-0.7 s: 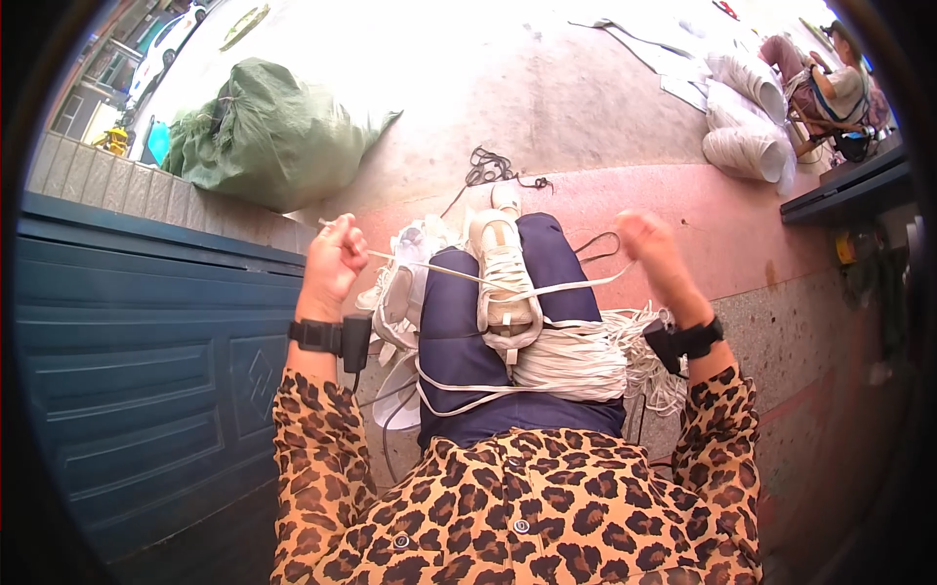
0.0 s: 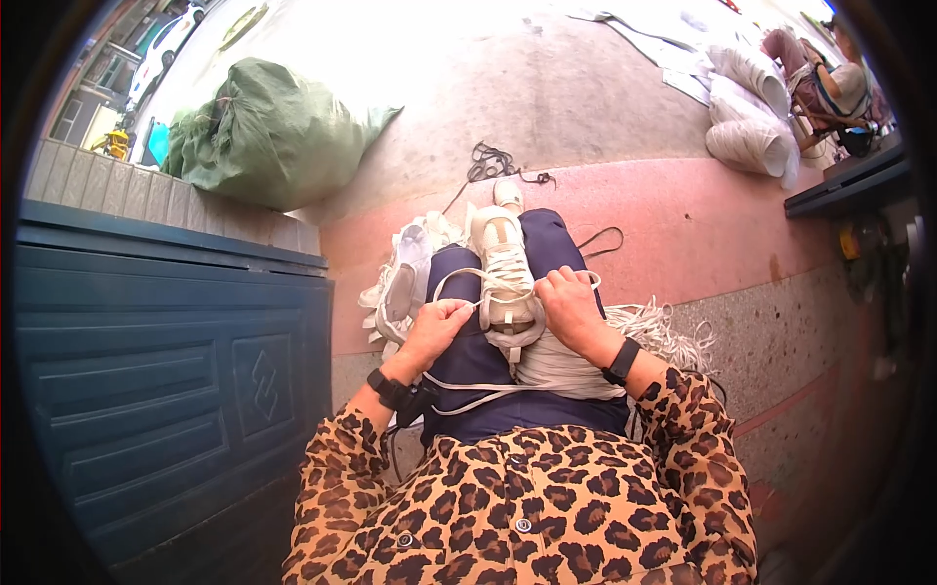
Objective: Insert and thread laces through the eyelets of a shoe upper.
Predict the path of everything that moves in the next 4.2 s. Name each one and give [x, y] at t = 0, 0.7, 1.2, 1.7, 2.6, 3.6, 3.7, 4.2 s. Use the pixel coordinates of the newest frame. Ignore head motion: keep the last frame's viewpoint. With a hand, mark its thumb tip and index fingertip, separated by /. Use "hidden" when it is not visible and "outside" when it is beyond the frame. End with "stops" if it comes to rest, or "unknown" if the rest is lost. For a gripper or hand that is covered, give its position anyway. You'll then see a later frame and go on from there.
white shoelace: [508, 285] [508, 281] [508, 275] [507, 281] [504, 271] [478, 294] stops
white shoelace: [479, 388] [479, 388] [479, 388] [479, 388] [479, 388] [435, 375] [440, 374] [446, 343]
left hand: [470, 307]/[474, 307] [478, 302]/[474, 305] [492, 305]/[483, 304] [481, 307]/[482, 301] [516, 234]/[515, 239] [413, 371]/[422, 387] [431, 365]/[440, 385] [397, 357]/[402, 360]
right hand: [547, 295]/[545, 295] [549, 297]/[546, 295] [543, 293]/[547, 289] [548, 294]/[545, 286] [517, 231]/[517, 233] [464, 413]/[472, 396] [463, 409]/[472, 397] [516, 300]/[507, 302]

